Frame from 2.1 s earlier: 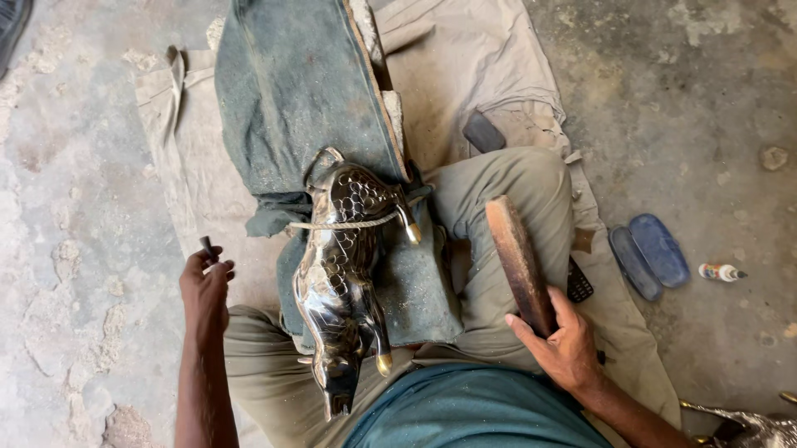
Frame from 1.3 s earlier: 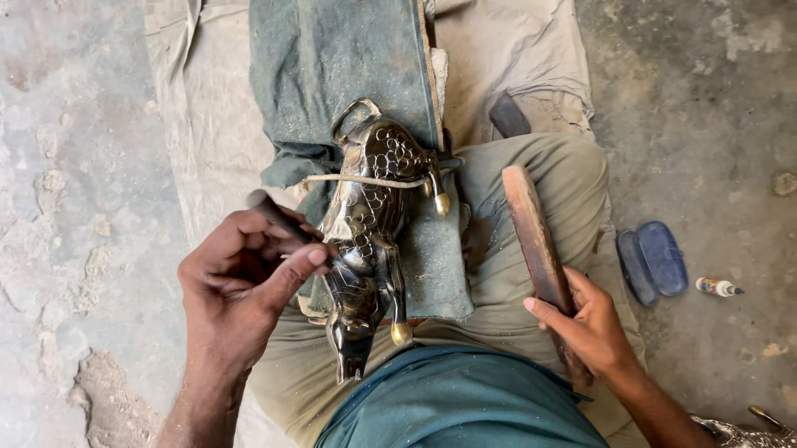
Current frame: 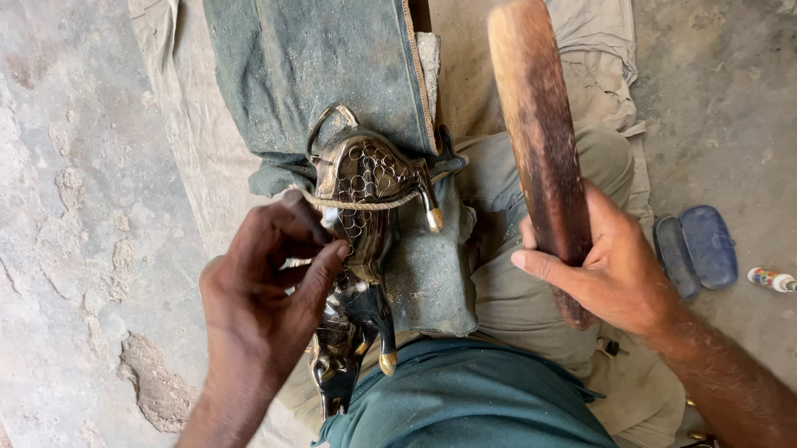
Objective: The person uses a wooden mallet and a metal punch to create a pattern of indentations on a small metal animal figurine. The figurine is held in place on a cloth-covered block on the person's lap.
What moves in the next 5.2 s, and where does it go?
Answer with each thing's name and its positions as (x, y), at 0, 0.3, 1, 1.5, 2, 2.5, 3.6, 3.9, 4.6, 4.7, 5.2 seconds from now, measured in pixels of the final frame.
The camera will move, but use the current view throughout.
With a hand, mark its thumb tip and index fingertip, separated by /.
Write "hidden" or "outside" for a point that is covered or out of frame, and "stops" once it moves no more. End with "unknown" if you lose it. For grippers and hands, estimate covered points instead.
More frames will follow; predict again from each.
wooden stick mallet: (548, 162) (464, 115) (370, 157) (500, 114) (582, 181) (564, 227) (429, 93) (415, 158) (369, 81) (433, 38) (367, 48)
metal punch: (311, 221) (286, 238) (308, 233) (351, 201) (397, 205) (412, 218) (306, 215) (301, 230) (287, 231) (297, 232) (301, 225)
left hand: (339, 246)/(321, 235) (332, 246)/(291, 249) (343, 242)/(317, 231) (364, 239)/(347, 194) (389, 237)/(399, 189) (394, 249)/(423, 214) (337, 241)/(310, 209) (332, 247)/(308, 244) (332, 246)/(310, 248) (335, 248)/(310, 252) (339, 245)/(315, 247)
right hand: (519, 257)/(528, 213) (533, 211)/(549, 106) (499, 169)/(425, 84) (543, 178)/(521, 88) (549, 259)/(566, 227) (526, 287)/(542, 261) (522, 165)/(504, 70) (508, 171)/(433, 85) (520, 131)/(490, 31) (524, 108)/(493, 25) (506, 105)/(470, 38)

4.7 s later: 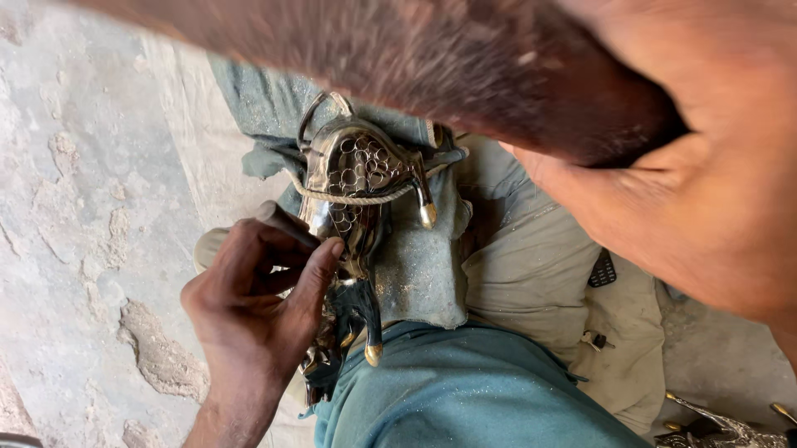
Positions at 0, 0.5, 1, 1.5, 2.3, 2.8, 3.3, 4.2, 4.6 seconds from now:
wooden stick mallet: (436, 56) (367, 55) (537, 31) (616, 100) (504, 202) (509, 227) (537, 254) (630, 173) (491, 136)
metal punch: (293, 228) (297, 220) (331, 191) (357, 199) (386, 199) (391, 208) (403, 222) (325, 202) (317, 185)
left hand: (330, 246)/(305, 248) (335, 242)/(311, 242) (345, 239)/(330, 208) (358, 244)/(358, 197) (376, 245)/(382, 191) (375, 251)/(389, 201) (384, 259)/(412, 214) (333, 246)/(325, 206) (333, 234)/(318, 187)
right hand: (527, 134)/(500, 49) (511, 122)/(477, 53) (523, 107)/(523, 21) (558, 178)/(555, 108) (534, 271)/(519, 209) (532, 293)/(521, 229) (523, 315)/(530, 275) (557, 262)/(586, 202) (527, 208)/(515, 131)

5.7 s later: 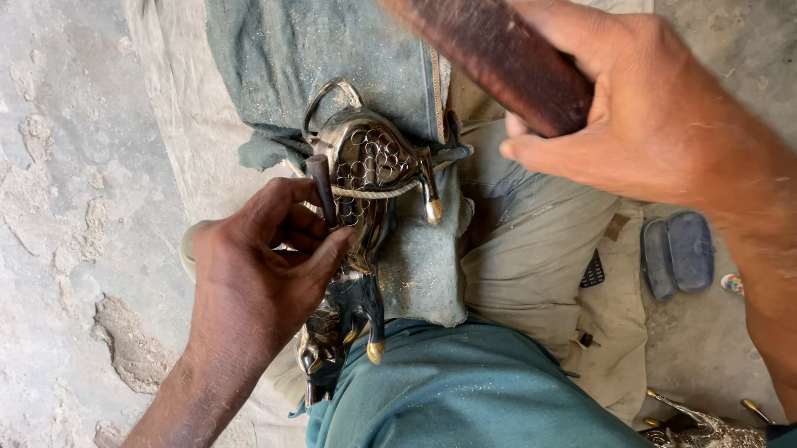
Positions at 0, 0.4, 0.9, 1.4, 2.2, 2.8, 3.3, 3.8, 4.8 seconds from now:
wooden stick mallet: (492, 52) (447, 121) (537, 89) (589, 193) (516, 270) (519, 193) (521, 200) (522, 196) (504, 251)
metal punch: (324, 190) (323, 193) (349, 196) (397, 241) (413, 275) (381, 202) (382, 210) (374, 203) (407, 231)
left hand: (346, 238)/(327, 207) (345, 238)/(327, 206) (356, 247)/(345, 201) (379, 270)/(405, 227) (379, 254)/(435, 252) (372, 242)/(381, 185) (373, 250)/(377, 204) (366, 247)/(373, 200) (389, 250)/(417, 218)
right hand: (516, 129)/(486, 17) (524, 171)/(492, 106) (528, 189)/(538, 146) (550, 287)/(567, 269) (501, 305)/(523, 288) (540, 255)/(553, 188) (554, 263)/(541, 189) (560, 256)/(562, 197) (493, 304)/(508, 282)

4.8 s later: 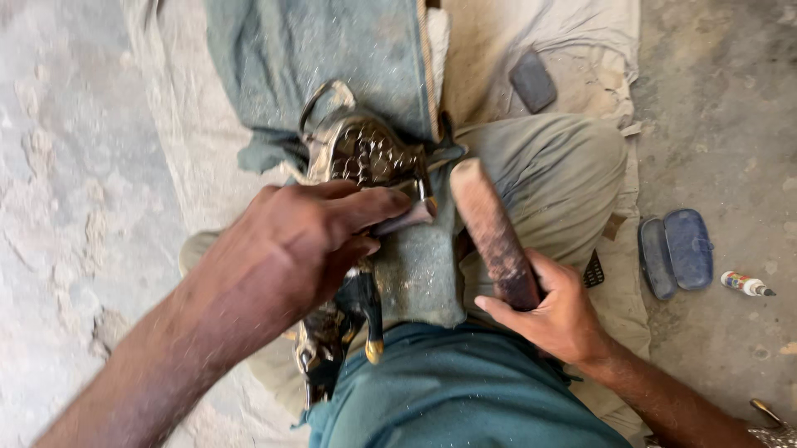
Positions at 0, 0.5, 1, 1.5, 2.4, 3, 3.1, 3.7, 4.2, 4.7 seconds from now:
wooden stick mallet: (501, 246) (529, 189) (522, 208) (523, 254) (546, 166) (504, 179) (490, 133) (468, 186) (586, 100) (570, 227)
metal punch: (401, 220) (394, 191) (408, 203) (416, 241) (353, 211) (354, 217) (344, 215) (329, 240) (330, 234) (399, 243)
left hand: (383, 240)/(410, 207) (382, 237)/(395, 175) (385, 245)/(404, 195) (397, 269)/(433, 229) (356, 256)/(348, 195) (358, 259)/(347, 205) (357, 257)/(342, 206) (352, 265)/(324, 229) (358, 265)/(338, 236) (385, 277)/(401, 230)
right hand: (492, 301)/(506, 277) (517, 269)/(524, 220) (526, 278)/(529, 237) (534, 292)/(547, 252) (584, 225)/(589, 161) (591, 208)/(572, 140) (560, 197)/(546, 118) (565, 201)/(522, 121) (609, 216)/(610, 122) (568, 318)/(600, 282)

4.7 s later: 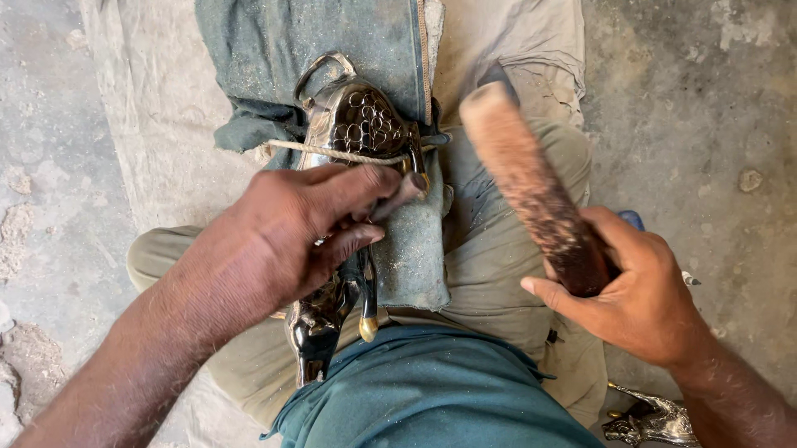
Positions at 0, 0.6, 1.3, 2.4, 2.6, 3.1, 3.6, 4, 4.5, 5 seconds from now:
wooden stick mallet: (542, 202) (594, 294) (596, 269) (494, 165) (471, 189) (450, 192) (694, 130) (558, 224) (514, 263) (505, 271)
metal punch: (396, 199) (427, 258) (414, 230) (346, 196) (328, 208) (304, 214) (342, 205) (405, 217) (415, 235) (418, 252)
left hand: (381, 235)/(398, 186) (392, 228)/(448, 251) (387, 238)/(429, 221) (350, 241)/(340, 189) (342, 241)/(319, 200) (334, 239)/(307, 229) (359, 241)/(342, 208) (382, 249)/(418, 198) (381, 246)/(430, 224) (395, 237)/(430, 247)
right hand: (544, 288)/(571, 251) (505, 294)/(531, 284) (494, 296)/(511, 292) (528, 235)/(532, 141) (522, 222)/(513, 128) (510, 212)/(466, 115) (557, 226)/(591, 169) (521, 312)/(540, 266) (504, 317)/(520, 286) (481, 307)/(498, 295)

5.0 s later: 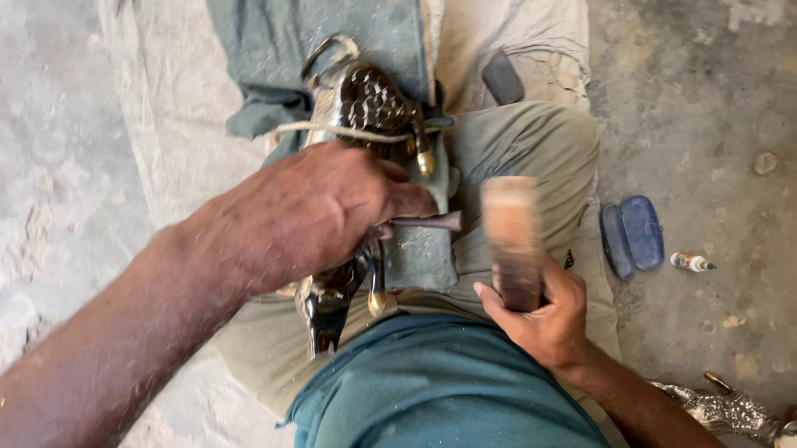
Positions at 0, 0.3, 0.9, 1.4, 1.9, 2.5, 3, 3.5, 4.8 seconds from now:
wooden stick mallet: (514, 249) (581, 238) (615, 121) (393, 162) (422, 117) (647, 144) (522, 253) (516, 251) (386, 90)
metal punch: (426, 221) (429, 228) (294, 191) (301, 187) (309, 184) (385, 183) (410, 206) (412, 218) (302, 194)
left hand: (403, 206)/(438, 217) (397, 207)/(435, 221) (331, 208)/(296, 194) (326, 210)/(288, 187) (340, 215)/(313, 201) (375, 217)/(394, 170) (378, 225)/(434, 189) (377, 206)/(428, 200) (334, 218)/(301, 191)
right hand: (491, 285)/(508, 273) (494, 268)/(506, 261) (533, 243)/(559, 163) (563, 167)/(485, 70) (534, 160)/(497, 40) (566, 256)/(607, 187) (490, 294)/(512, 278) (492, 290)/(512, 272) (559, 174)/(486, 77)

